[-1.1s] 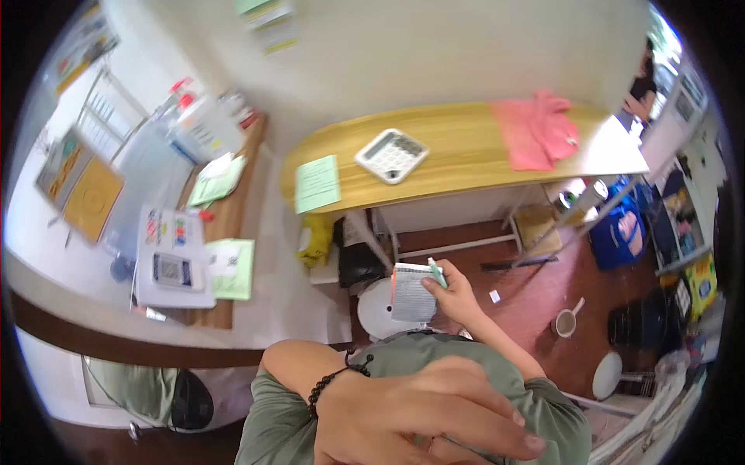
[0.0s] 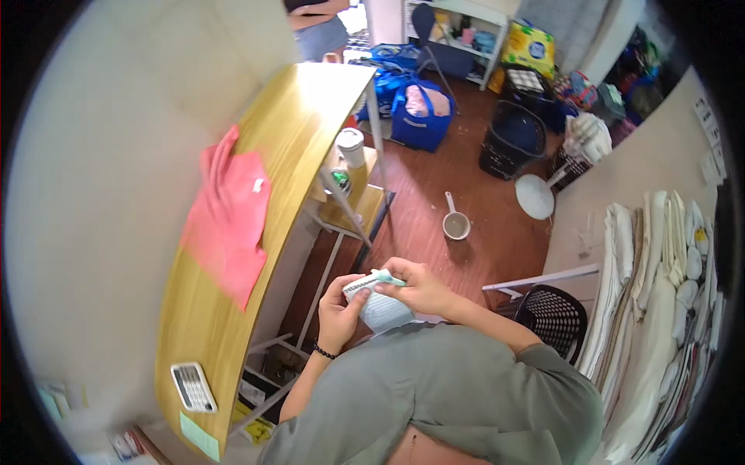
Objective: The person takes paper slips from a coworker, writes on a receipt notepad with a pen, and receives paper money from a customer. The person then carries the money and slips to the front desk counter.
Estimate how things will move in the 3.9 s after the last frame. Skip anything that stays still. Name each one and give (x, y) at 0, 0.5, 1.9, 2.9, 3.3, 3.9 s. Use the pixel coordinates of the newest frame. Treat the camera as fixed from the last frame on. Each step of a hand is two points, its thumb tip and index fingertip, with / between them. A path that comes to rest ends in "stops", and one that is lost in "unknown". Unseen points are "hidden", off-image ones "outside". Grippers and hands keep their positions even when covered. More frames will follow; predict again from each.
small spiral notepad: (380, 302) (505, 145) (504, 19) (522, 4) outside outside
mint green pen: (390, 279) (493, 183) (514, 51) (532, 29) (530, 20) outside
left hand: (368, 293)/(362, 276) (469, 156)/(466, 163) outside outside outside outside
right hand: (380, 288)/(384, 281) (487, 191)/(486, 189) (507, 50)/(505, 52) (527, 27)/(527, 30) (526, 19)/(525, 22) outside

